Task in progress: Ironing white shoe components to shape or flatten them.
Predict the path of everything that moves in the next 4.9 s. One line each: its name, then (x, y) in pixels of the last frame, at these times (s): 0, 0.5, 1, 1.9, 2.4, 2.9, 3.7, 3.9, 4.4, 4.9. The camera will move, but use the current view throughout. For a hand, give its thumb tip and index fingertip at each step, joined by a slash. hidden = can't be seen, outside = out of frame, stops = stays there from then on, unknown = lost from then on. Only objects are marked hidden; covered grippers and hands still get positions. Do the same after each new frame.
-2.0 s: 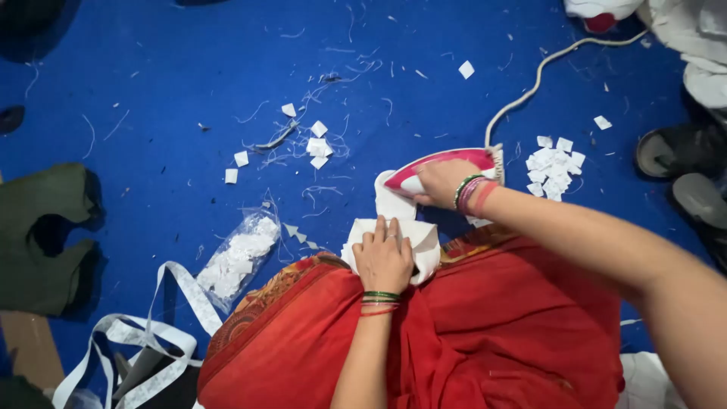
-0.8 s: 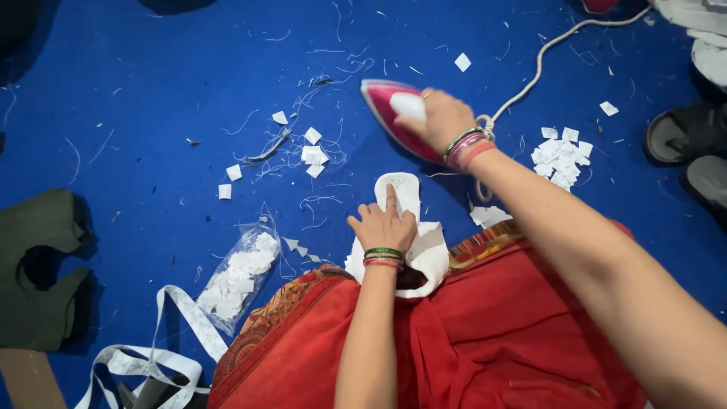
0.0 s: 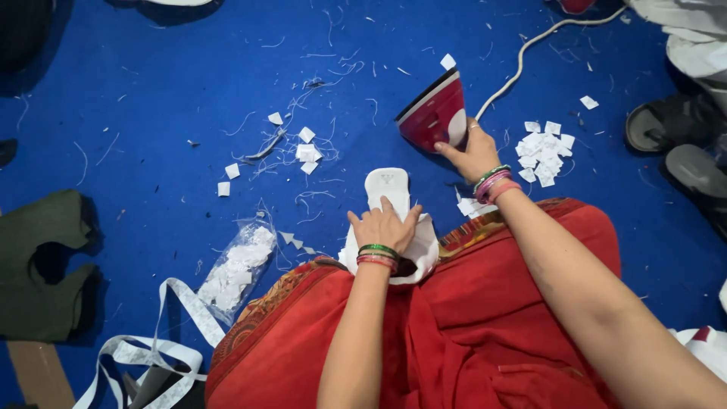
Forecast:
pink and white electric iron: (435, 115) (445, 134) stops
white shoe upper with red heel patch: (390, 231) (393, 230) (385, 217) outside outside outside hidden hidden hidden hidden
white shoe upper with red heel patch: hidden hidden hidden hidden hidden hidden (396, 193) (398, 215) (393, 228) (376, 234)
left hand: (418, 209)/(382, 202) (429, 228)/(385, 204) (382, 209)/(366, 193) (257, 199)/(255, 206) (278, 196)/(281, 188) (384, 207)/(376, 181) (362, 224)/(320, 199) (404, 235)/(382, 224) (367, 202)/(363, 199) (270, 253)/(256, 250)
right hand: (438, 141)/(458, 120) (415, 190)/(414, 178) (416, 161)/(421, 144) outside unknown

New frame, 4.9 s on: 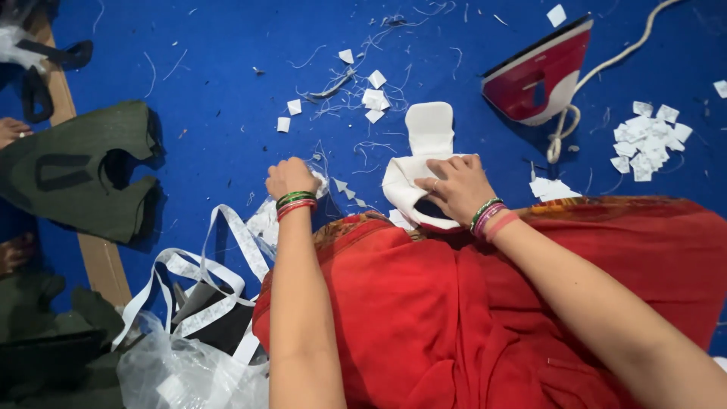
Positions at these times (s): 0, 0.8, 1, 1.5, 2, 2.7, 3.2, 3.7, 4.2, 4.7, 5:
white shoe upper with red heel patch: (427, 176) (433, 195) (442, 199) (447, 207) (446, 208) (432, 208) (425, 207) (458, 181) stops
small white square label: hidden (368, 141) (431, 145) (433, 148) (434, 152) (328, 178) (339, 181) stops
left hand: (313, 179)/(300, 173) (353, 137)/(357, 136) (413, 140)/(426, 137) (451, 134)/(467, 119) (426, 155)/(428, 143) (317, 169)/(312, 168) (377, 195)/(381, 191) (393, 210)/(393, 200) (395, 203)/(397, 194) (394, 194)/(393, 187) (389, 180)/(388, 176)
right hand: (429, 196)/(419, 183) (455, 206)/(436, 191) (452, 210)/(460, 153) (450, 223)/(463, 162) (450, 225)/(452, 150) (443, 226)/(449, 152) (413, 229)/(407, 185) (461, 171)/(451, 153) (455, 176)/(442, 159) stops

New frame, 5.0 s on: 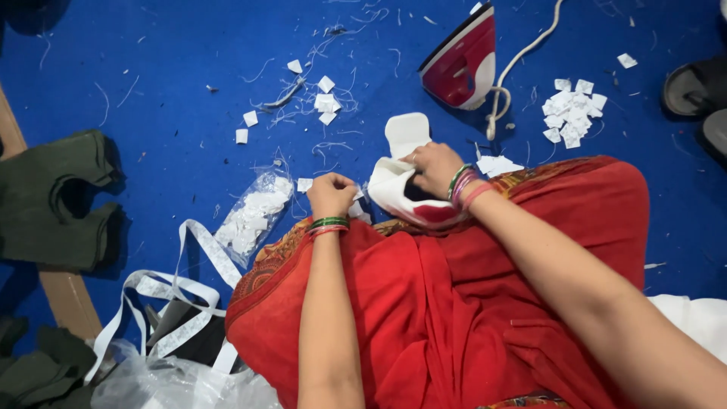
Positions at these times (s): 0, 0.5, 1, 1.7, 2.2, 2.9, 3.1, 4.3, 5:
pink and white electric iron: (462, 62) (462, 62) (462, 62) (462, 62) (434, 86) (428, 110) (425, 132) (409, 53) (469, 68)
white shoe upper with red heel patch: (412, 181) (414, 202) (422, 210) (417, 206) (412, 205) (408, 200) (408, 207) (411, 201) (351, 107)
small white square label: (357, 193) (402, 156) (408, 156) (408, 147) (402, 149) hidden hidden (406, 142) hidden
left hand: (351, 185)/(350, 182) (396, 153)/(395, 150) (402, 152)/(397, 149) (397, 180)/(399, 151) (397, 178)/(395, 150) (441, 204)/(423, 178) (443, 208)/(425, 178) (440, 208)/(420, 172) (331, 54)/(309, 45)
right hand: (413, 179)/(399, 163) (410, 199)/(416, 164) (411, 207)/(411, 154) (441, 150)/(456, 136) (424, 94)/(444, 74) (393, 132)/(414, 116) (393, 148)/(414, 132) (400, 68)/(429, 52) (472, 95)/(499, 69)

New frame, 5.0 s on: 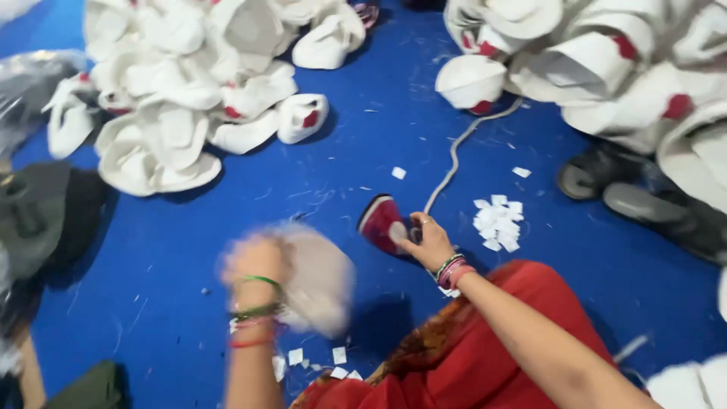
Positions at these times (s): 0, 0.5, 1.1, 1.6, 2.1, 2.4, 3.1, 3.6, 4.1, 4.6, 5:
white shoe upper with red heel patch: hidden outside (503, 269) (381, 320) (379, 361) (388, 336) (384, 340) (386, 344) (384, 340) (389, 339) (391, 342)
small white square label: hidden hidden hidden hidden hidden hidden hidden (452, 284) (403, 292) (373, 289) (373, 294)
right hand: (399, 240)/(413, 216) (678, 294)/(711, 274) (574, 247)/(551, 238) (427, 293)/(396, 294) (388, 365)/(369, 336) (402, 401)/(385, 361) (454, 289)/(447, 281) (454, 281)/(449, 277) (408, 293)/(405, 288) (380, 285)/(363, 279) (374, 287)/(360, 276)

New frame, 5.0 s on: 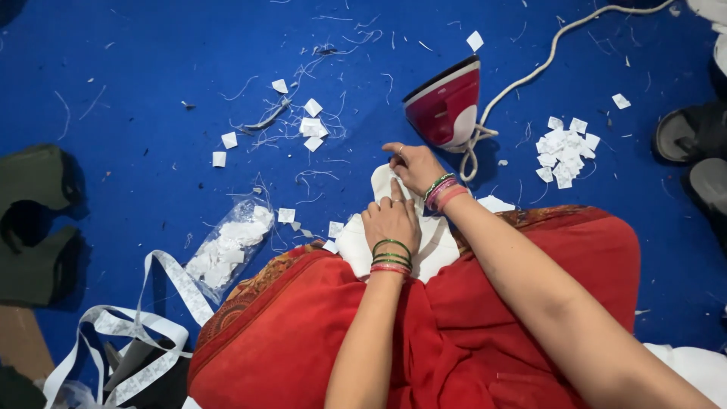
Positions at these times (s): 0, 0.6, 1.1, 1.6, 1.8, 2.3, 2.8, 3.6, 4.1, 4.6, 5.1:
pink and white electric iron: (445, 107) (444, 101) (435, 148) (434, 156) (436, 158) (435, 135) (424, 142) (482, 97) (501, 105) stops
left hand: (411, 202)/(393, 180) (411, 199)/(390, 178) (413, 198)/(396, 183) (429, 221)/(412, 203) (446, 228)/(416, 206) (458, 236)/(416, 197) (456, 234)/(415, 197) (394, 161)/(380, 145) (402, 141)/(407, 121) unknown
right hand: (397, 167)/(384, 148) (439, 127)/(465, 107) (396, 177)/(412, 149) (395, 170)/(421, 147) (398, 170)/(419, 148) (403, 155)/(422, 131) (388, 156)/(408, 131) (460, 117)/(483, 102) (575, 170)/(589, 156) outside outside

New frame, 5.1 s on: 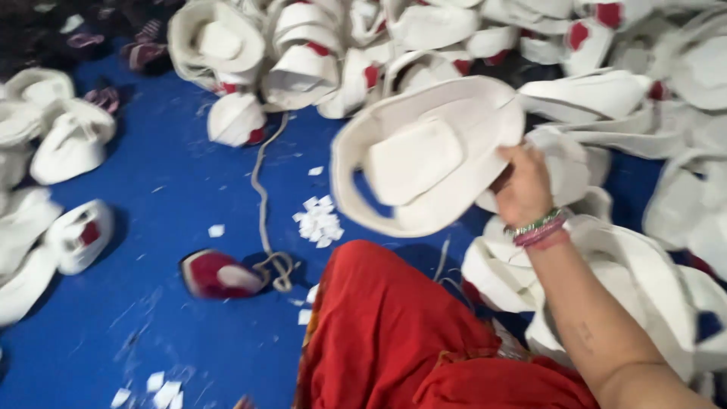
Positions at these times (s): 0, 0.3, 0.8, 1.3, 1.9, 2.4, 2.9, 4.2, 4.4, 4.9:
white shoe upper with red heel patch: (426, 156) (232, 301) outside (185, 408) (251, 407) (243, 393) (244, 399) (287, 393) stops
small white square label: hidden hidden hidden hidden hidden hidden (192, 404) (262, 352) stops
left hand: (302, 406)/(270, 388) (242, 348)/(179, 363) outside (243, 408)/outside (268, 376)/(269, 389) (185, 401)/(181, 388) outside/(187, 405) (266, 367)/(260, 357) (277, 375)/(260, 357) (274, 377)/(258, 357)
right hand: (502, 148)/(493, 129) (340, 285)/(323, 262) (315, 302)/(294, 319) (256, 304)/(241, 329) (303, 388)/(282, 394) (295, 405)/(274, 396) (281, 401)/(269, 405) (311, 388)/(269, 346) (313, 384)/(269, 347) (282, 315)/(285, 295)

